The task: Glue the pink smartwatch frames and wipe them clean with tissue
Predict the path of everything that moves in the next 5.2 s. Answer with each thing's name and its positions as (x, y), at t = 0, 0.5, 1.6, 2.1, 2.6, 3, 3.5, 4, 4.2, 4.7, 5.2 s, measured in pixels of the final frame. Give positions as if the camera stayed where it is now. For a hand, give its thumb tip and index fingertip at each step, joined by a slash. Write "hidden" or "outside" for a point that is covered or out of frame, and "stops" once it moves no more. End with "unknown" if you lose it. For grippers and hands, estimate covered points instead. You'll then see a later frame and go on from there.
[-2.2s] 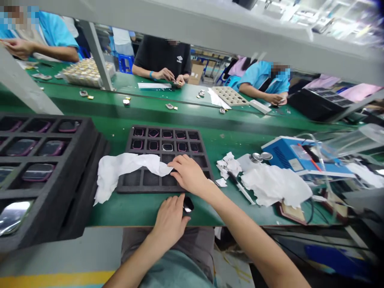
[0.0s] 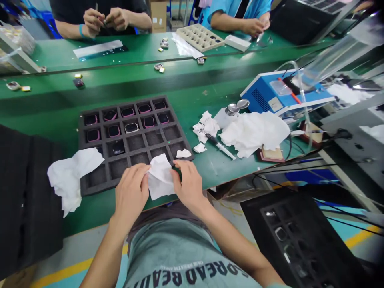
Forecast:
white tissue sheet: (160, 176) (156, 172) (163, 182) (167, 185) (167, 185) (167, 188) (166, 188) (169, 183) (172, 181) (168, 181) (171, 188)
left hand: (144, 176)/(150, 169) (159, 185)/(159, 178) (166, 183)/(171, 181) (161, 178)/(169, 180) (160, 174)/(166, 175) (160, 174)/(166, 175) (160, 175)/(168, 179) (165, 175)/(175, 175) (168, 175)/(176, 172) (166, 176)/(169, 173) (167, 179)/(172, 181)
right hand: (177, 170)/(173, 167) (171, 182)/(170, 174) (164, 187)/(172, 192) (167, 181)/(178, 193) (166, 179)/(178, 192) (165, 181)/(178, 194) (168, 180)/(179, 192) (171, 175)/(180, 187) (175, 172)/(177, 173) (171, 183)/(173, 183) (171, 181)/(177, 187)

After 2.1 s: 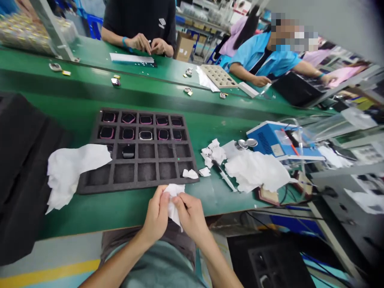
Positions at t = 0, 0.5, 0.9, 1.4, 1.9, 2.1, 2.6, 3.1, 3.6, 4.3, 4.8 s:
pink smartwatch frame with black screen: hidden hidden hidden hidden (172, 213) hidden hidden hidden hidden (172, 200) (171, 201)
white tissue sheet: (174, 202) (174, 202) (173, 205) (172, 205) (175, 200) (179, 199) (174, 198) (177, 206) (176, 200) (182, 196) (178, 193)
left hand: (168, 192)/(173, 196) (167, 188)/(171, 190) (167, 187)/(172, 190) (168, 188)/(173, 194) (174, 190)/(180, 192) (177, 191)/(181, 189) (173, 191)/(174, 189) (174, 195)/(176, 198) (174, 193)/(170, 212) (184, 201)/(177, 208) (168, 184)/(181, 198)
right hand: (174, 197)/(182, 213) (173, 194)/(182, 211) (172, 197)/(182, 213) (174, 196)/(183, 212) (178, 191)/(185, 206) (184, 189)/(184, 191) (178, 200)/(177, 200) (178, 198)/(181, 205) (177, 210)/(181, 215) (180, 209)/(182, 216) (182, 195)/(183, 209)

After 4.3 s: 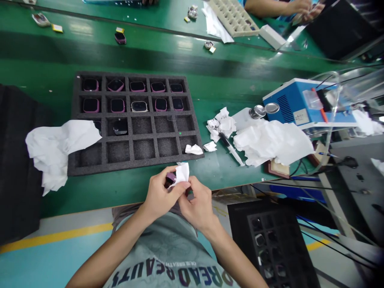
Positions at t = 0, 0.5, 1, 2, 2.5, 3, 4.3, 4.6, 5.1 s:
pink smartwatch frame with black screen: (171, 178) (170, 179) (178, 172) (185, 183) (182, 181) (181, 176) (183, 179) (183, 180) (181, 177)
white tissue sheet: (181, 174) (177, 171) (195, 162) (191, 167) (187, 179) (188, 173) (190, 172) (191, 175) (195, 171)
left hand: (184, 178)/(176, 185) (164, 162)/(181, 176) (175, 180)/(181, 159) (189, 197)/(188, 172) (189, 194)/(187, 169) (187, 188)/(183, 165) (186, 190)/(185, 169) (185, 189)/(185, 169) (187, 191)/(182, 162)
right hand: (179, 187)/(182, 194) (181, 173)/(183, 186) (200, 168)/(199, 161) (191, 170)/(186, 171) (191, 176)/(187, 177) (189, 173)/(187, 175) (191, 168)/(189, 172) (191, 170)/(188, 173) (195, 174)/(192, 176)

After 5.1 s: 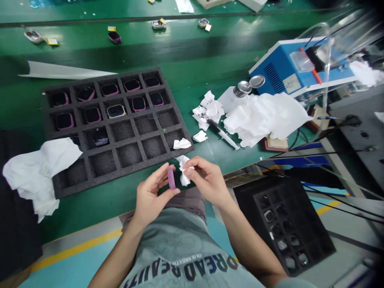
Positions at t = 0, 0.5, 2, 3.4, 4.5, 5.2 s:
pink smartwatch frame with black screen: (172, 178) (173, 181) (170, 182) (173, 186) (193, 165) (174, 179)
white tissue sheet: (184, 170) (183, 164) (174, 182) (188, 171) (125, 161) (125, 161)
left hand: (180, 191)/(169, 163) (180, 192)/(174, 169) (176, 187)/(175, 171) (173, 192)/(175, 179) (137, 176)/(165, 167) (172, 196)/(169, 160)
right hand: (185, 173)/(182, 175) (185, 162)/(181, 165) (180, 180)/(175, 185) (191, 170)/(188, 174) (188, 173)/(194, 144) (173, 189)/(178, 148)

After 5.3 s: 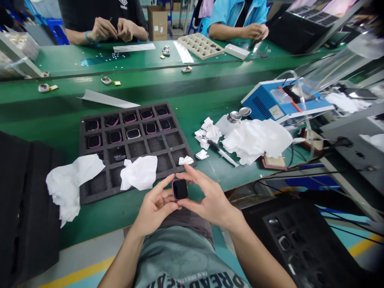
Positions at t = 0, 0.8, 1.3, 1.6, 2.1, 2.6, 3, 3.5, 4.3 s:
pink smartwatch frame with black screen: (180, 189) (171, 191) (171, 192) (171, 192) (170, 192) (170, 194) (165, 213) (101, 231) (168, 189)
white tissue sheet: (139, 173) (139, 173) (139, 173) (139, 173) (139, 173) (139, 173) (137, 177) (166, 194) (188, 190)
left hand: (178, 204)/(176, 174) (175, 202)/(168, 180) (174, 202)/(167, 181) (174, 202)/(167, 181) (174, 203)/(167, 182) (174, 206)/(167, 186) (167, 227)/(162, 202) (104, 249)/(97, 212) (174, 198)/(164, 179)
right hand: (179, 199)/(185, 162) (202, 162)/(199, 156) (184, 161)/(184, 159) (185, 162)/(186, 163) (191, 157)/(192, 160) (145, 165)/(134, 159) (149, 186)/(146, 185) (161, 174)/(167, 172) (204, 179)/(200, 177)

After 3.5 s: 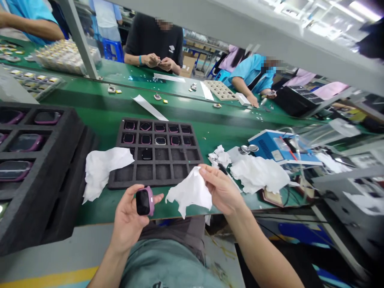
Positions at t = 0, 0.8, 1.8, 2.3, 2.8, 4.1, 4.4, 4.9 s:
pink smartwatch frame with black screen: (145, 202) (190, 189) (174, 187) (197, 193) (197, 198) (196, 201) (198, 203) (195, 192)
white tissue sheet: (191, 192) (198, 200) (185, 199) (251, 187) (210, 188) (203, 189) (200, 191) (212, 189)
left hand: (148, 215)/(142, 187) (195, 198)/(186, 181) (180, 195)/(168, 179) (202, 204)/(192, 185) (200, 209)/(193, 192) (199, 209)/(197, 194) (201, 210)/(198, 198) (200, 201)/(191, 186)
right hand: (199, 171)/(196, 173) (215, 192)/(212, 191) (195, 197)/(193, 197) (259, 192)/(261, 193) (207, 193)/(203, 187) (203, 197)/(197, 194) (204, 197)/(198, 198) (223, 191)/(218, 194)

